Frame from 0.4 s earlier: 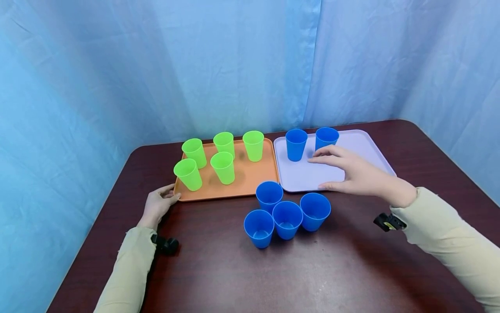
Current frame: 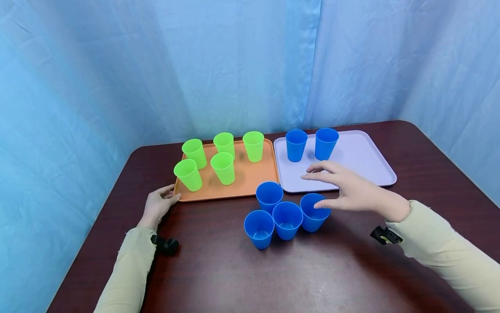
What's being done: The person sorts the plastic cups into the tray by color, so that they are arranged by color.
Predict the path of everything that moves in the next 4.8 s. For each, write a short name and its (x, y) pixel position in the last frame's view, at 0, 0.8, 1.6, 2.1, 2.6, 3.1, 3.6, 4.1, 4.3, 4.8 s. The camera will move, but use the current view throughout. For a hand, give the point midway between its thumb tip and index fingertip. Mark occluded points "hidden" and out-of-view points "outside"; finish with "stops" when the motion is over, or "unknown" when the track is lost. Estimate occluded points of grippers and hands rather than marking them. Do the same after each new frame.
blue plastic cup: (314, 212) (314, 212) (316, 214) (316, 212) (317, 207) (321, 204) (325, 200) (328, 197) (328, 195) (331, 192)
right hand: (312, 192) (307, 204) (309, 212) (310, 211) (311, 208) (316, 202) (320, 197) (323, 193) (324, 192) (327, 189)

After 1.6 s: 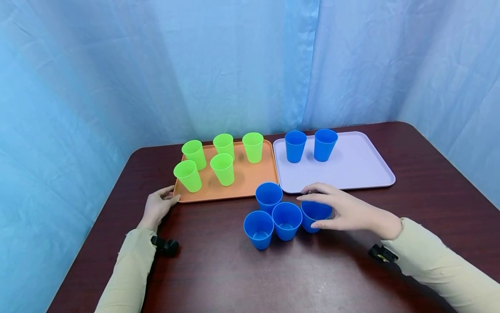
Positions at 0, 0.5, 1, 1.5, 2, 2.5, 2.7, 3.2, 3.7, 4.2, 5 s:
blue plastic cup: (316, 214) (315, 212) (317, 208) (320, 204) (324, 201) (327, 197) (327, 196) (330, 192) (337, 181) (350, 159) hidden
right hand: (308, 212) (309, 211) (310, 208) (315, 202) (320, 198) (322, 194) (323, 193) (326, 190) (334, 178) (346, 160) unknown

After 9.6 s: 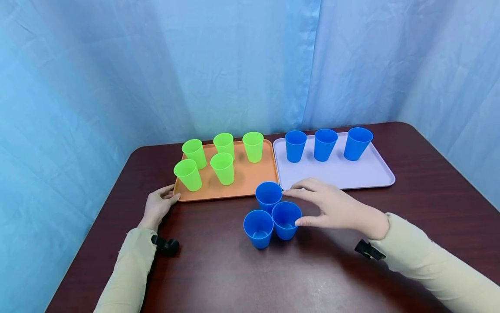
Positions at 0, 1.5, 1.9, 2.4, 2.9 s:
blue plastic cup: (286, 220) (288, 223) (294, 223) (302, 221) hidden
right hand: (293, 208) (284, 220) (290, 222) (297, 219) unknown

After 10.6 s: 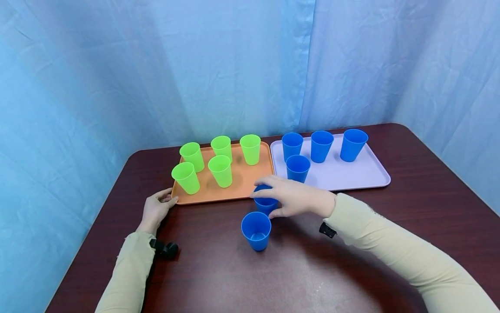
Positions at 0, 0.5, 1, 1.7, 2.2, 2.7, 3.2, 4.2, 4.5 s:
blue plastic cup: (266, 201) (267, 201) (270, 202) (281, 201) (296, 200) (307, 200) (322, 190) (331, 166) hidden
right hand: (264, 207) (264, 205) (266, 205) (277, 202) (290, 200) (303, 200) (318, 190) (327, 164) unknown

